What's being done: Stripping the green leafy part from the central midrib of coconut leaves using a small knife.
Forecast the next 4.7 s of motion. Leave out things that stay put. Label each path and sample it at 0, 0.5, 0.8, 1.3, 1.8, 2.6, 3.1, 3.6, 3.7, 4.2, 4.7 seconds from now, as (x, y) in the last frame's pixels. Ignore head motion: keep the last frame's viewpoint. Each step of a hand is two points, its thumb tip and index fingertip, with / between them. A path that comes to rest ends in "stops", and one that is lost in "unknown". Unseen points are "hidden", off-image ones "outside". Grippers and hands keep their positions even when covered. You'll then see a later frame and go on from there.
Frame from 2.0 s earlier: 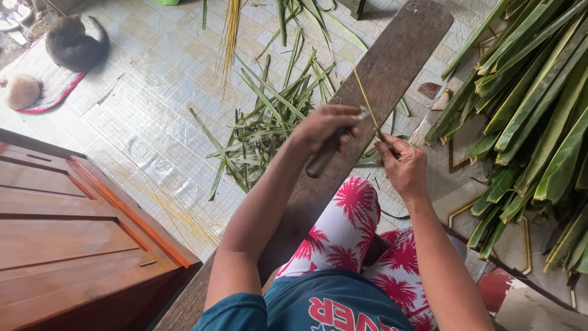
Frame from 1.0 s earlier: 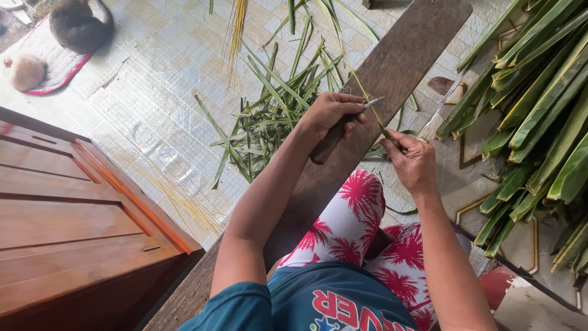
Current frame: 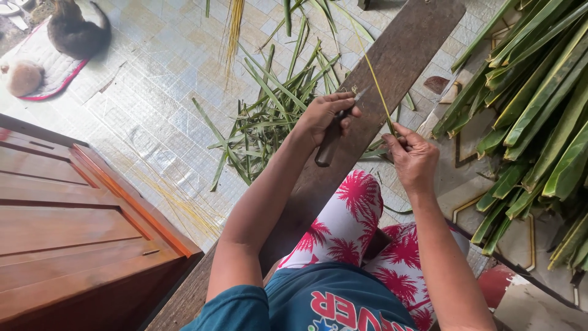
small wooden-handled knife: (339, 121) (344, 120) (362, 143) (360, 142) (357, 141) (324, 117) (287, 90) (355, 142) (354, 144) (352, 141) (339, 127)
thin coconut leaf midrib: (373, 75) (384, 64) (372, 73) (361, 77) (361, 77) (347, 92) (342, 94) (366, 78) (365, 80) (355, 82) (354, 85)
left hand: (350, 99)/(351, 94) (354, 95)/(356, 88) (378, 126)/(384, 118) (375, 125)/(381, 116) (373, 126)/(377, 120) (339, 94)/(340, 88) (286, 62)/(285, 55) (373, 124)/(378, 116) (372, 127)/(379, 119) (369, 128)/(374, 122) (355, 110)/(359, 105)
right hand: (386, 136)/(395, 125) (388, 131)/(392, 127) (380, 133)/(384, 134) (385, 134)/(382, 132) (386, 135)/(382, 132) (379, 141)/(377, 138) (379, 143)/(378, 140) (384, 137)/(386, 129) (383, 137)/(386, 130) (381, 138)/(381, 131) (379, 139)/(379, 129)

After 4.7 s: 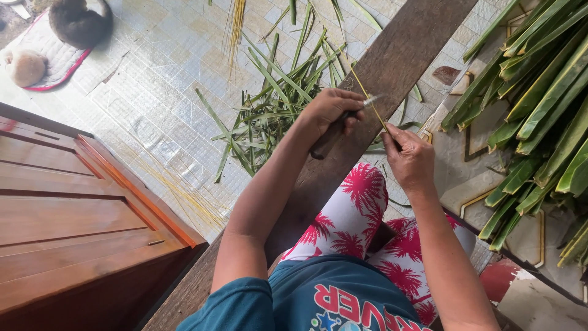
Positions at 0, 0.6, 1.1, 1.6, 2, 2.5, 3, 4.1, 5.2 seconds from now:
small wooden-handled knife: (342, 121) (282, 85) (350, 125) (360, 135) (355, 133) (340, 122) (306, 93) (342, 127) (348, 134)
thin coconut leaf midrib: (357, 78) (342, 89) (369, 74) (379, 67) (369, 69) (359, 78) (343, 91) (357, 83) (374, 74)
left hand: (359, 104)/(363, 99) (279, 54)/(285, 47) (370, 106)/(375, 98) (378, 117)/(386, 109) (371, 117)/(378, 113) (357, 104)/(363, 100) (315, 73)/(318, 66) (358, 109)/(363, 106) (367, 115)/(374, 107)
right hand: (383, 133)/(383, 123) (381, 141)/(382, 127) (385, 130)/(389, 123) (401, 126)/(393, 131) (389, 133)/(391, 130) (387, 139)/(388, 135) (381, 148)/(382, 141) (381, 138)/(382, 133) (391, 134)/(392, 131)

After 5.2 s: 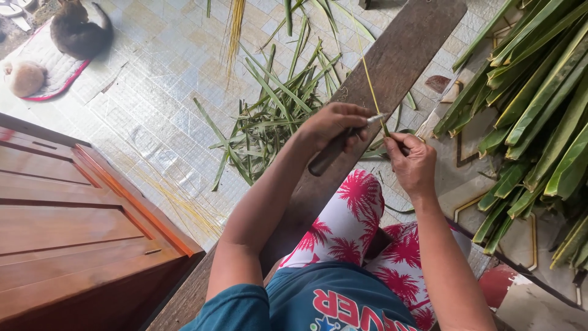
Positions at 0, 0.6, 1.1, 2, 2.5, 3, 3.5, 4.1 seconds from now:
small wooden-handled knife: (345, 139) (341, 138) (312, 107) (346, 142) (325, 117) (265, 80) (345, 139) (322, 116)
thin coconut leaf midrib: (369, 80) (359, 85) (343, 91) (359, 87) (347, 91) (331, 104) (360, 85) (351, 92)
left hand: (363, 120)/(370, 112) (360, 120)/(365, 114) (326, 83)/(330, 76) (363, 126)/(369, 119) (337, 99)/(342, 92) (255, 53)/(258, 44) (365, 123)/(372, 114) (337, 96)/(341, 89)
right hand: (387, 139)/(387, 136) (382, 143)/(385, 140) (379, 149)/(379, 143) (380, 142)/(381, 138) (376, 145)/(377, 142) (372, 153)/(372, 145) (377, 141)/(384, 134) (375, 145)/(380, 136)

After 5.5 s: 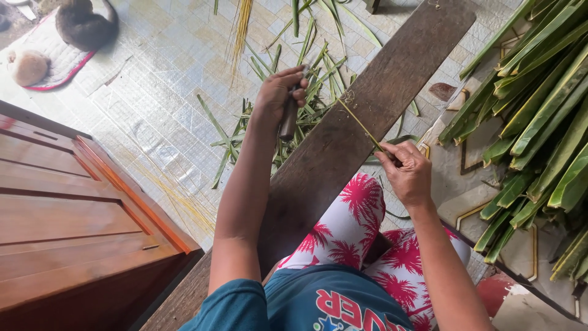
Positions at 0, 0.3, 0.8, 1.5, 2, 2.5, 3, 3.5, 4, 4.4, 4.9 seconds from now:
small wooden-handled knife: (293, 99) (271, 86) (325, 122) (309, 108) (274, 87) (333, 118) (369, 146) (338, 121) (342, 137) (314, 98) (355, 134)
thin coconut leaf midrib: (342, 101) (352, 93) (369, 87) (362, 142) (550, 319) (557, 224) (501, 203) (423, 189) (428, 200) (426, 195) (416, 189)
left hand: (299, 73)/(301, 66) (262, 66)/(266, 64) (343, 97)/(348, 90) (321, 85)/(327, 87) (266, 69)/(277, 70) (352, 87)/(365, 88) (401, 132)/(410, 126) (363, 113)/(357, 112) (363, 122)/(367, 123) (312, 77)/(312, 77) (371, 117)/(378, 111)
right hand: (374, 153)/(380, 144) (379, 150)/(383, 144) (386, 146)/(387, 142) (407, 217)/(410, 201) (562, 279)/(552, 275) (532, 227)/(532, 221) (453, 174)/(458, 170) (408, 180)/(424, 156) (425, 160)/(419, 155) (414, 142)/(409, 139) (394, 130)/(388, 126)

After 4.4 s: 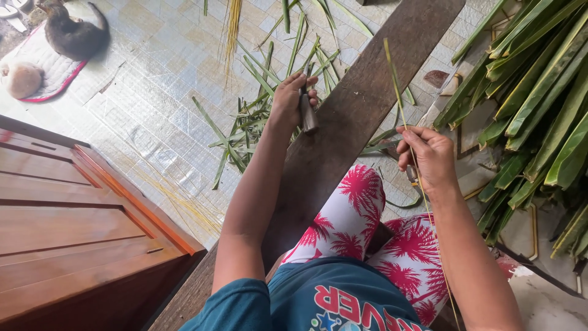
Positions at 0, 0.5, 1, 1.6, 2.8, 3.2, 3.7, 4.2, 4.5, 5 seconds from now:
small wooden-handled knife: (305, 94) (347, 128) (346, 131) (329, 113) (304, 102) (297, 103) (298, 102) (316, 117) (318, 112) (306, 107)
thin coconut leaf midrib: (421, 184) (411, 179) (401, 182) stops
left hand: (302, 73)/(302, 73) (362, 109)/(369, 103) (361, 113)/(368, 110) (340, 92)/(347, 84) (309, 83)/(305, 68) (304, 81)/(305, 70) (308, 80)/(309, 71) (330, 96)/(335, 90) (328, 91)/(331, 89) (319, 84)/(313, 75)
right hand: (407, 132)/(401, 129) (385, 121)/(380, 117) (379, 128)/(374, 125) (375, 133)/(370, 128) (366, 146)/(359, 140) (365, 146)/(358, 140) (369, 142)/(364, 134) (368, 141)/(365, 133) (368, 141)/(362, 135) (368, 142)/(361, 137)

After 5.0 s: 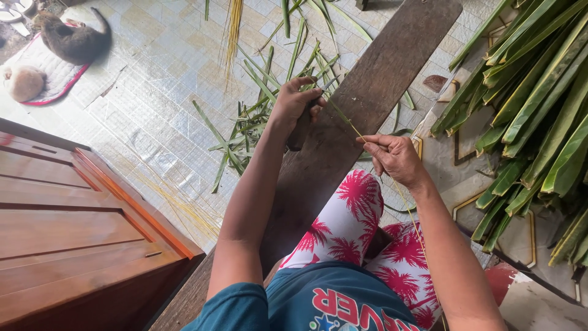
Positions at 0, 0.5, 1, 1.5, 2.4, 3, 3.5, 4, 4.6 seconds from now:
small wooden-handled knife: (305, 110) (312, 112) (318, 111) (316, 110) (298, 99) (290, 105) (338, 132) (324, 122) (319, 120)
left hand: (317, 88)/(312, 79) (319, 93)/(306, 72) (321, 91)/(305, 70) (319, 90)/(304, 71) (299, 76)/(298, 74) (300, 80)/(298, 59) (355, 116)/(344, 74) (337, 105)/(341, 87) (333, 99)/(338, 87)
right hand: (366, 146)/(360, 140) (367, 144)/(360, 139) (372, 140)/(366, 136) (371, 140)/(365, 136) (367, 143)/(361, 140) (372, 137)/(365, 132) (375, 131)/(369, 126) (371, 135)/(365, 129) (370, 134)/(367, 128)

